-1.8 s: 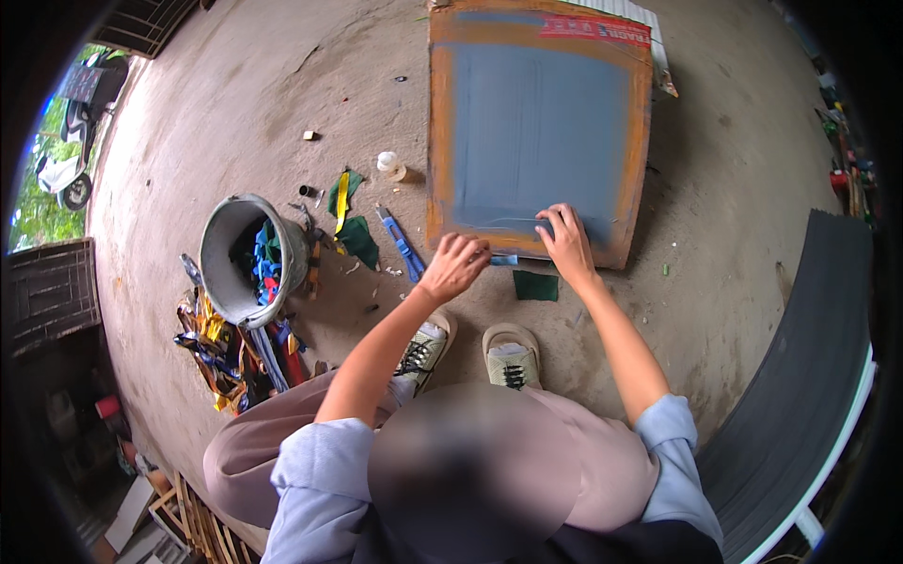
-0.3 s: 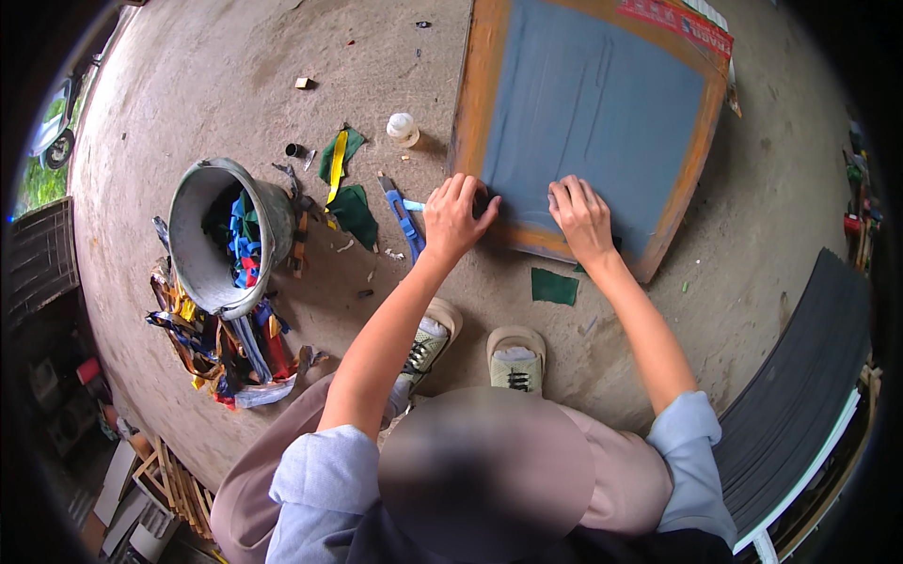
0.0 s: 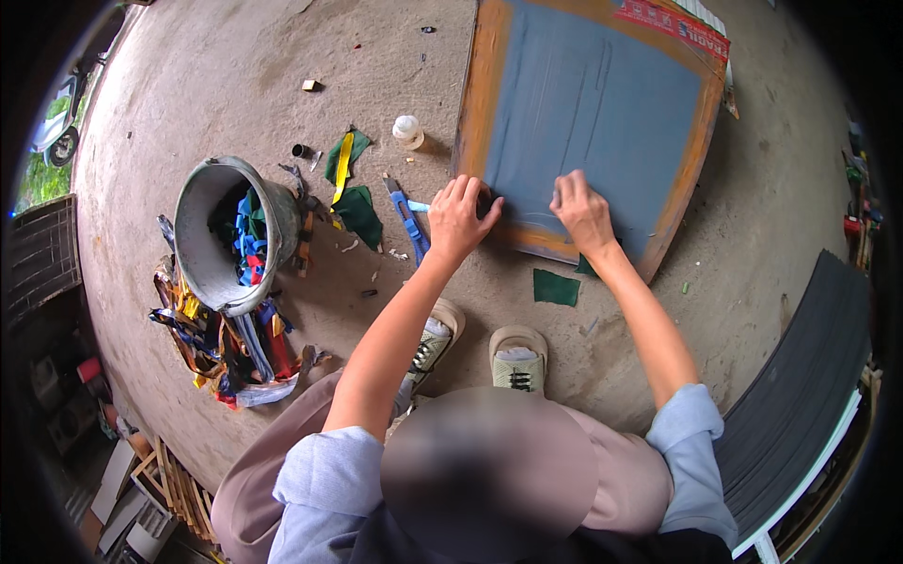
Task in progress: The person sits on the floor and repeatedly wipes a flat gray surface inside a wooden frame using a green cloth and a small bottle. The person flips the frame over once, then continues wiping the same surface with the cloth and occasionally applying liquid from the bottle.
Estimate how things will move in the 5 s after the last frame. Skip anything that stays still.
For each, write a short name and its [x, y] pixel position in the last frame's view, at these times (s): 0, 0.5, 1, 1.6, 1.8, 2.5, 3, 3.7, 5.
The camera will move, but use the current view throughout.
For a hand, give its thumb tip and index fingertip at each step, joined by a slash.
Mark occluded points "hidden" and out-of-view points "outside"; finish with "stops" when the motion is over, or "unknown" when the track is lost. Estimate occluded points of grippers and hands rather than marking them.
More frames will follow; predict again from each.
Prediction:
dark green wiping cloth: [584, 264] [584, 264] [584, 264] [584, 264] [584, 264] [584, 264] [584, 264] [584, 264] [570, 215]
flat light blue plastic strip: [425, 209] [431, 206] [427, 209] [435, 207] [432, 207] [470, 211] stops
left hand: [499, 202]/[481, 197] [498, 203]/[482, 199] [499, 201]/[482, 197] [498, 202]/[480, 199] [498, 202]/[480, 197] [530, 255]/[556, 215] [527, 244]/[546, 193] [545, 204]/[539, 199] [418, 153]/[382, 131]
right hand: [561, 194]/[563, 188] [559, 202]/[561, 196] [558, 196]/[557, 187] [556, 202]/[559, 193] [555, 201]/[554, 190] [588, 209]/[577, 190] [583, 212]/[576, 192] [579, 217]/[571, 197] [571, 218]/[585, 210]

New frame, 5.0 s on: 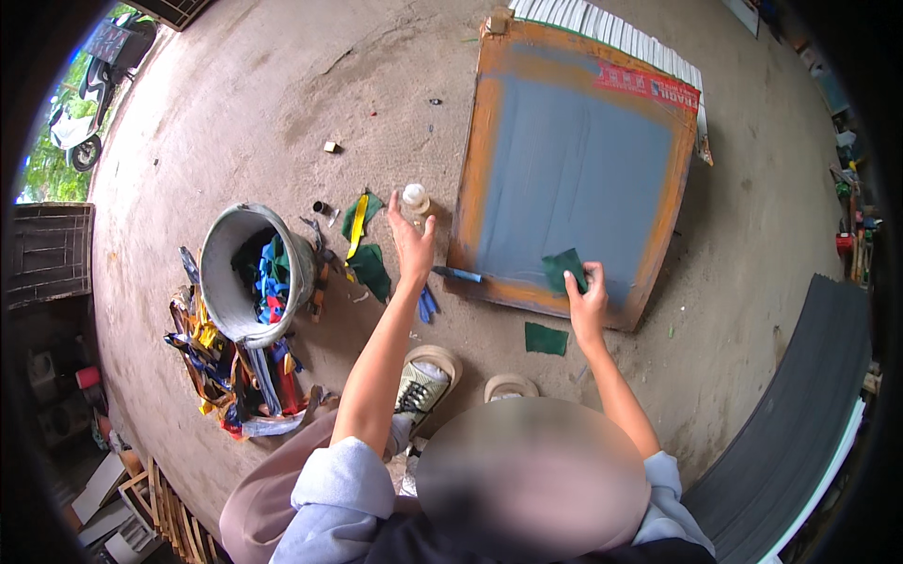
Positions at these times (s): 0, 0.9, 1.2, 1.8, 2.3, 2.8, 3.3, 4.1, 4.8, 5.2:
dark green wiping cloth: [563, 272] [551, 224] [554, 222] [562, 158] [559, 203] [553, 224] [553, 227] [555, 263] [566, 253] [576, 125]
small plastic bottle with white cap: [415, 202] [526, 223] [529, 226] [419, 208] [427, 204] stops
left hand: [430, 216]/[400, 194] [524, 242]/[516, 214] [524, 240]/[520, 215] [433, 208]/[418, 191] [433, 209]/[402, 190] [492, 207]/[481, 176] [486, 214]/[479, 185] [498, 211]/[490, 185] stops
right hand: [564, 275]/[577, 267] [557, 236]/[551, 218] [558, 235]/[554, 218] [542, 190]/[547, 153] [543, 227]/[547, 194] [541, 249]/[541, 218] [542, 253]/[541, 223] [550, 287]/[539, 261] [556, 281]/[549, 250] [560, 159]/[560, 126]

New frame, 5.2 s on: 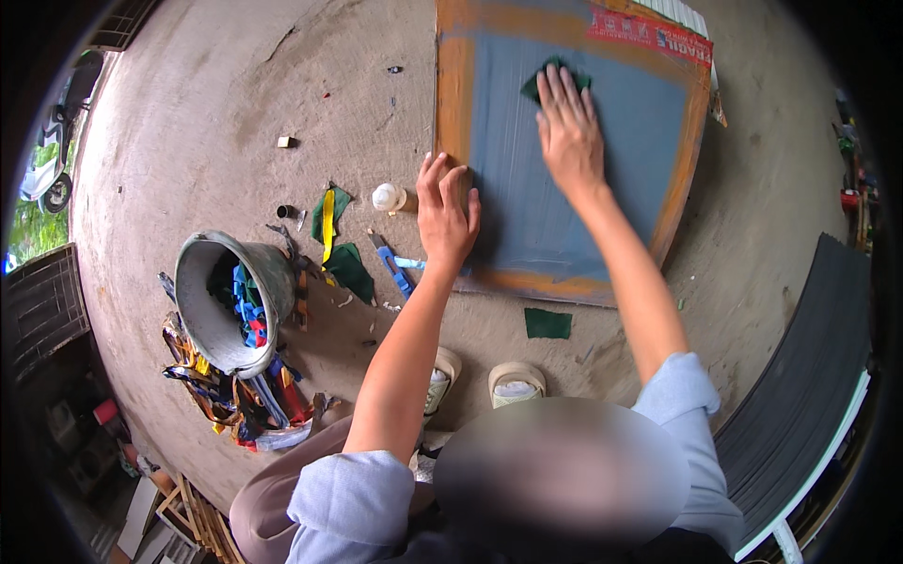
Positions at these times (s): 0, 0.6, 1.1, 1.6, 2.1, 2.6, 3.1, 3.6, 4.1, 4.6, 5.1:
dark green wiping cloth: [556, 83] [555, 63] [570, 48] [588, 70] [575, 155] [575, 145] [589, 125] [589, 127] [566, 168] [579, 89] [554, 196]
left hand: [472, 193]/[462, 168] [465, 193]/[457, 169] [477, 195]/[470, 165] [486, 196]/[477, 151] [475, 200]/[467, 155] [474, 199]/[469, 156] unknown
right hand: [540, 122]/[536, 84] [534, 96]/[541, 57] [553, 86]/[553, 46] [566, 105]/[568, 69] [559, 180]/[556, 145] [556, 172]/[554, 135] [577, 149]/[568, 120] [581, 150]/[568, 120] [551, 203]/[546, 165] [562, 117]/[565, 81] [569, 146]/[572, 128]

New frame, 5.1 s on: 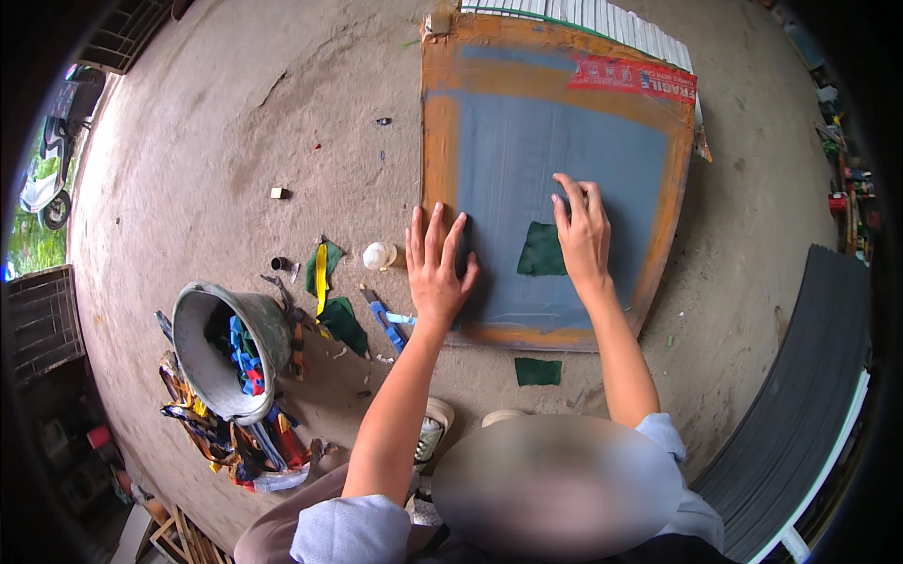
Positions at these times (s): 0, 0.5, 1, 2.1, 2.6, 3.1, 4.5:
dark green wiping cloth: [543, 250] [543, 250] [544, 249] [508, 180] [535, 83] [547, 296] [564, 261]
small plastic bottle with white cap: [381, 257] [381, 257] [381, 257] [381, 257] [381, 257] [381, 257] [543, 264]
left hand: [466, 254]/[462, 214] [465, 253]/[460, 214] [465, 255]/[461, 215] [446, 252]/[453, 217] [464, 258]/[472, 214] [460, 296]/[458, 262] [536, 273]/[534, 239]
right hand: [556, 197]/[558, 179] [553, 195]/[554, 176] [529, 292]/[535, 254] [494, 221]/[500, 176] [518, 116]/[520, 77] [565, 304]/[540, 291] [581, 257]/[569, 252]

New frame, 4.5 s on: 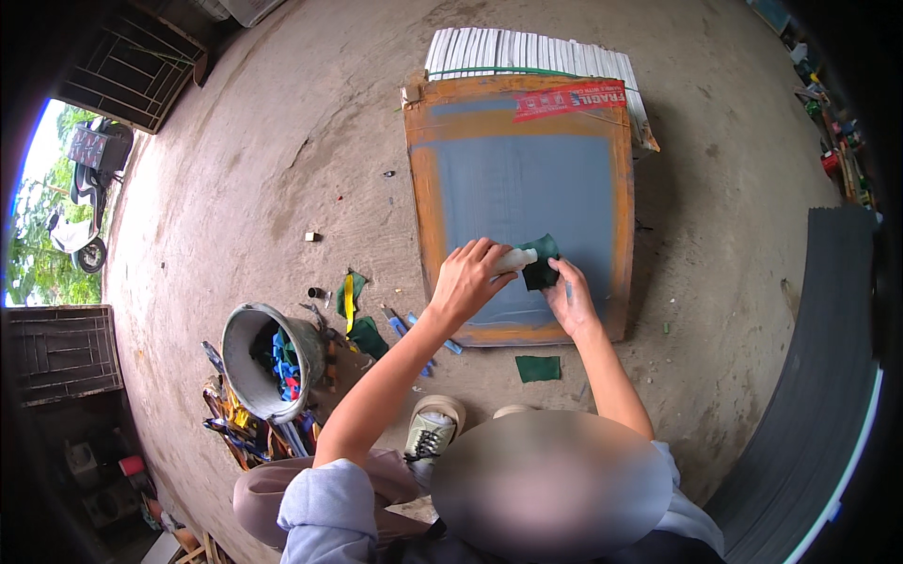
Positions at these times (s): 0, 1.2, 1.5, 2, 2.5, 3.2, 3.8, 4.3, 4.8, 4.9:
dark green wiping cloth: [539, 262] [537, 309] [563, 146] [533, 171] [533, 292] [522, 197] [534, 142] [533, 181] [534, 132] [522, 204]
small plastic bottle with white cap: [511, 261] [393, 280] [400, 272] stops
left hand: [514, 274]/[508, 246] [401, 278]/[383, 270] [408, 274]/[384, 264] [460, 284]/[444, 260] [457, 291]/[445, 265] [464, 292]/[451, 267] stops
right hand: [554, 258]/[545, 256] [524, 320]/[517, 289] [538, 185]/[545, 150] [529, 196]/[525, 164] [523, 305]/[514, 280] [524, 216]/[513, 189] [527, 168]/[522, 138] [523, 195]/[516, 168] [518, 169]/[518, 138] [514, 233]/[512, 199]

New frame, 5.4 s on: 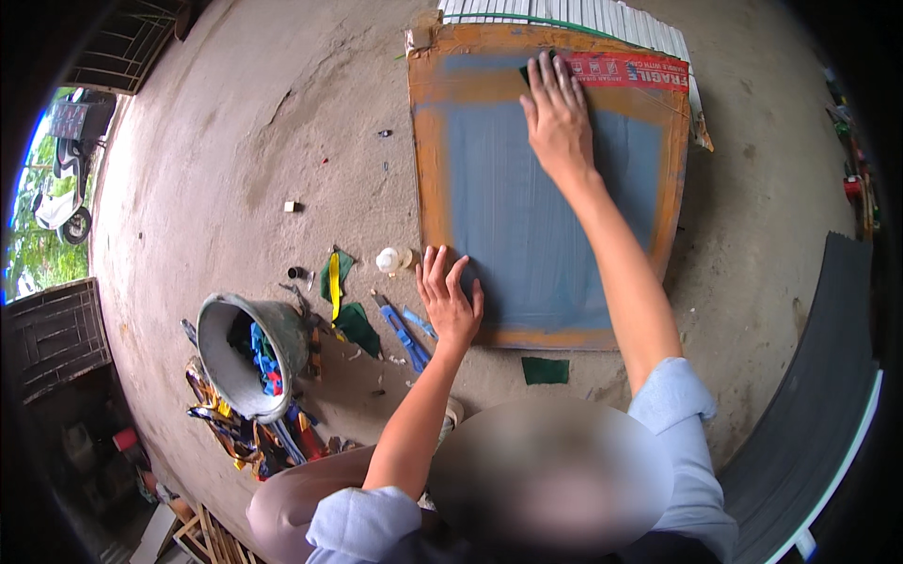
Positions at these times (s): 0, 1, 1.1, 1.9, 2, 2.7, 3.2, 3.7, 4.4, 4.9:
dark green wiping cloth: [543, 73] [564, 226] [564, 226] [525, 273] [507, 336] [587, 277] [524, 289] [534, 277] [643, 219] [578, 299]
small plastic bottle with white cap: [394, 259] [394, 259] [394, 259] [394, 259] [394, 259] [394, 259] [394, 259] [382, 265] [409, 273] [495, 410]
left hand: [470, 281]/[461, 256] [488, 285]/[474, 248] [486, 284]/[473, 249] [480, 283]/[470, 248] [480, 282]/[471, 247] [462, 325]/[442, 294] [414, 297]/[365, 282] [398, 262]/[372, 253] [446, 285]/[411, 222] [518, 398]/[469, 328]
right hand: [521, 113]/[525, 76] [557, 324]/[554, 298] [567, 291]/[566, 266] [515, 317]/[516, 282] [507, 365]/[498, 337] [551, 306]/[555, 273] [509, 326]/[511, 293] [523, 306]/[515, 278] [633, 240]/[633, 206] [578, 306]/[561, 269]

